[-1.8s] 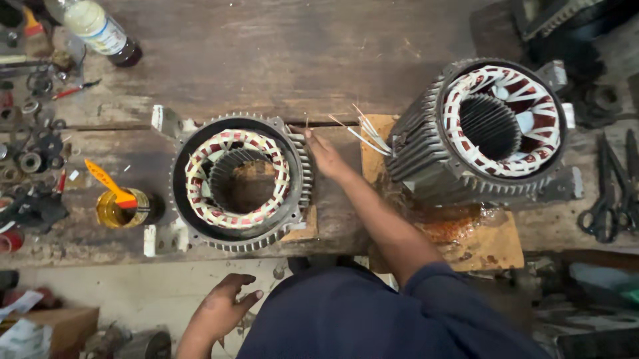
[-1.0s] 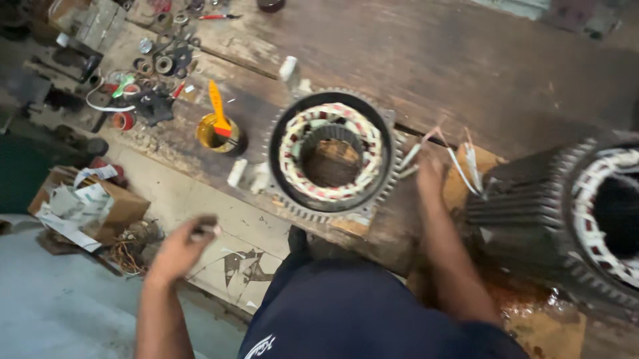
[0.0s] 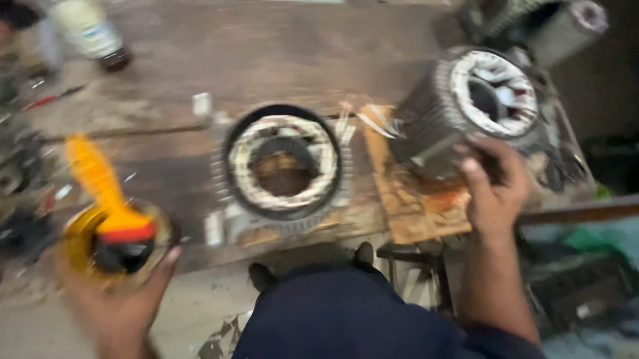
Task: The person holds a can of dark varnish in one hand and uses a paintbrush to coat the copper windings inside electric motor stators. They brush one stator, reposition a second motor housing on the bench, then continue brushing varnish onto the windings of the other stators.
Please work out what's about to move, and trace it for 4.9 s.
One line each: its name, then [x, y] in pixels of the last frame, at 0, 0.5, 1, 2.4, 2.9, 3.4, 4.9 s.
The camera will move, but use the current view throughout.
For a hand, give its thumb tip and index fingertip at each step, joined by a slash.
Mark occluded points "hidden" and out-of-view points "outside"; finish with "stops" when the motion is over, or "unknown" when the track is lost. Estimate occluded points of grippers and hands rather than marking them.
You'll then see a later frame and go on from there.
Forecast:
yellow varnish can: [118, 245] [456, 234] [526, 182] [526, 83] [497, 82] [484, 87] [535, 75]
orange-handled paintbrush: [112, 207] [466, 218] [591, 170] [564, 78] [530, 86] [541, 72] [551, 56]
left hand: [174, 255]/[103, 225] [430, 268]/[402, 212] [475, 224]/[466, 166] [464, 150]/[459, 81] [446, 145]/[432, 83] [441, 146]/[422, 92] [467, 137]/[458, 75]
right hand: [470, 160]/[476, 144] [526, 235]/[506, 164] [541, 197]/[536, 182] [590, 70]/[569, 72] [538, 83]/[522, 82] [544, 69]/[530, 68] [508, 67]/[503, 57]

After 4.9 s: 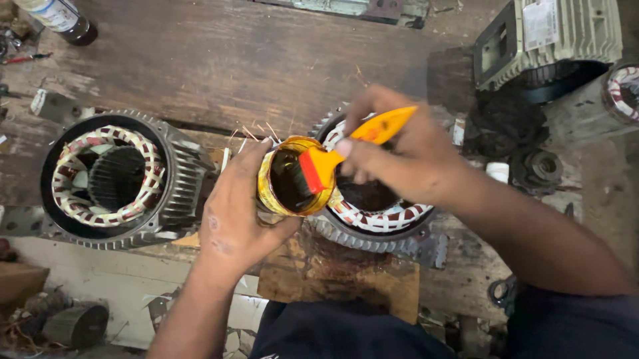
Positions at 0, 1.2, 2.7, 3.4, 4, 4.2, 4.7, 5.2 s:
yellow varnish can: [295, 177] [276, 138] [240, 180] [241, 196] [233, 202] [232, 207] [231, 210] [236, 212]
orange-handled paintbrush: [337, 157] [418, 161] [403, 170] [395, 157] [388, 195] [396, 162] [405, 182] [367, 169]
left hand: [294, 217]/[264, 141] [283, 173]/[248, 104] [269, 210]/[225, 156] [265, 225]/[221, 166] [257, 231]/[209, 172] [262, 233]/[208, 176] [267, 236]/[215, 178] [271, 234]/[213, 180]
right hand: [346, 149]/[351, 132] [448, 165]/[457, 157] [405, 176]/[412, 167] [420, 164]/[420, 149] [406, 204]/[409, 191] [406, 157]/[400, 150] [416, 182]/[410, 178] [373, 169]/[370, 167]

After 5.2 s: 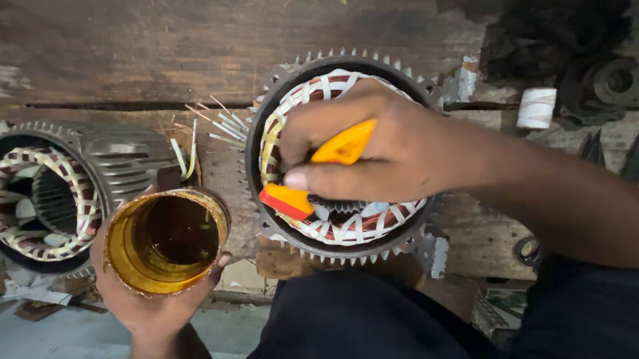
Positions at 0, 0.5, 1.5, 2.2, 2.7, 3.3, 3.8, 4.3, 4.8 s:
yellow varnish can: [167, 242] [162, 252] [159, 262] [171, 264] [206, 224] [214, 188] [239, 140] [194, 108] [186, 104]
orange-handled paintbrush: [310, 177] [334, 182] [350, 171] [345, 175] [348, 214] [233, 188] [432, 94] [455, 117] [449, 144]
left hand: [217, 259]/[129, 207] [212, 267]/[123, 218] [214, 277]/[116, 235] [224, 277]/[130, 233] [235, 249]/[144, 194] [237, 228]/[148, 145] [260, 179]/[171, 86] [228, 147]/[130, 60] [223, 140]/[133, 68]
right hand: [315, 179]/[315, 169] [356, 205]/[330, 192] [357, 216]/[304, 211] [370, 179]/[348, 167] [407, 198]/[401, 159] [230, 178]/[250, 154] [487, 68]/[507, 40] [515, 126]/[508, 106] [518, 199]/[528, 155]

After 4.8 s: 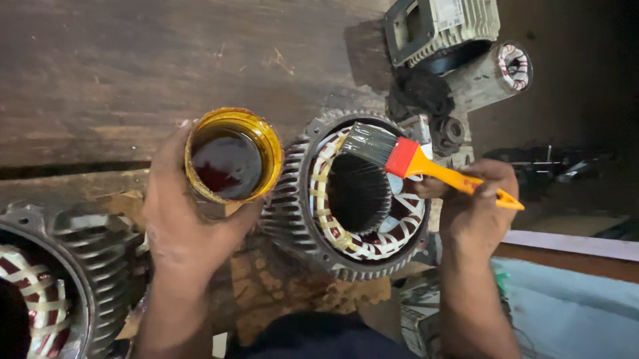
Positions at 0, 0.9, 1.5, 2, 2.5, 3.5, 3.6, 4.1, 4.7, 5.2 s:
yellow varnish can: [234, 158] [238, 168] [242, 176] [244, 180] [239, 201] [299, 317] [299, 322] [303, 317] [312, 312] [326, 299]
orange-handled paintbrush: [431, 170] [408, 106] [379, 102] [382, 94] [460, 158] [417, 163] [387, 155] [389, 164] [383, 146] [378, 145]
left hand: [260, 190]/[186, 125] [262, 197]/[191, 133] [262, 207]/[194, 142] [263, 211]/[196, 145] [258, 233]/[190, 168] [325, 326]/[258, 310] [327, 329]/[258, 314] [324, 332]/[257, 313] [332, 327]/[273, 310] [351, 315]/[293, 282]
right hand: [493, 191]/[472, 170] [432, 85]/[439, 86] [365, 78]/[386, 91] [365, 66]/[392, 73] [496, 178]/[493, 158] [429, 172]/[419, 152] [397, 168]/[395, 151] [403, 172]/[399, 156] [388, 159]/[389, 145] [387, 153]/[390, 138]

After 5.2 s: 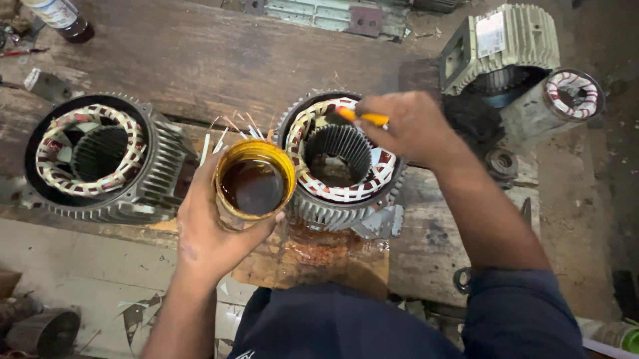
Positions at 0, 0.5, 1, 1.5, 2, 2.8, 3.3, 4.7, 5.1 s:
yellow varnish can: [255, 182] [305, 148] [315, 131] [318, 115] [279, 94] [184, 170] [190, 192] [210, 218] [215, 223]
orange-handled paintbrush: [357, 117] [376, 110] [350, 107] [400, 68] [422, 65] [390, 56] [389, 83] [343, 114] [377, 113]
left hand: [276, 213]/[230, 150] [307, 183]/[278, 111] [314, 166]/[286, 95] [315, 153]/[290, 80] [288, 133]/[246, 62] [216, 194]/[154, 151] [219, 217]/[168, 177] [237, 243]/[180, 193] [242, 251]/[189, 195]
right hand: [364, 125]/[370, 113] [398, 93]/[398, 86] [352, 94]/[356, 91] [424, 42]/[421, 41] [448, 43]/[445, 43] [399, 27]/[398, 33] [405, 75]/[408, 69] [355, 124]/[359, 111] [361, 116]/[377, 109]

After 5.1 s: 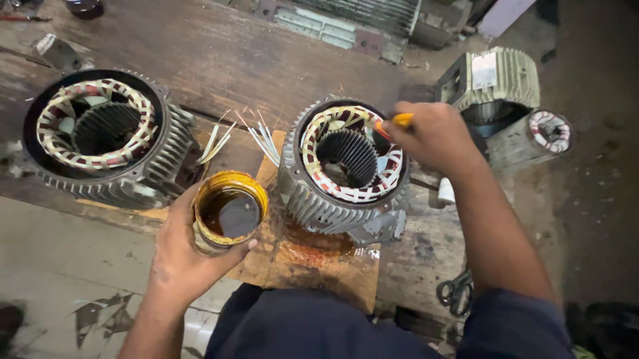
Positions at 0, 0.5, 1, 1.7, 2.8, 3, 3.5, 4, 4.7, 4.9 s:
yellow varnish can: [231, 209] [251, 173] [254, 155] [260, 149] [254, 144] [277, 136] [343, 140] [344, 147] [320, 160] [317, 168]
orange-handled paintbrush: [389, 125] [387, 125] [389, 134] [369, 146] [455, 134] [504, 119] [371, 116] [375, 123] [411, 118] [420, 126]
left hand: [253, 239]/[207, 179] [262, 207]/[231, 140] [260, 190]/[241, 124] [264, 181]/[249, 113] [261, 180]/[240, 108] [278, 174]/[260, 98] [333, 174]/[328, 99] [335, 181]/[326, 108] [316, 197]/[295, 125] [314, 204]/[293, 133]
right hand: [374, 125]/[389, 121] [387, 126]/[397, 121] [388, 142]/[396, 133] [365, 153]/[371, 147] [473, 123]/[477, 123] [549, 101]/[562, 99] [373, 101]/[378, 94] [375, 115]/[381, 106] [440, 95]/[437, 91] [448, 104]/[445, 103]

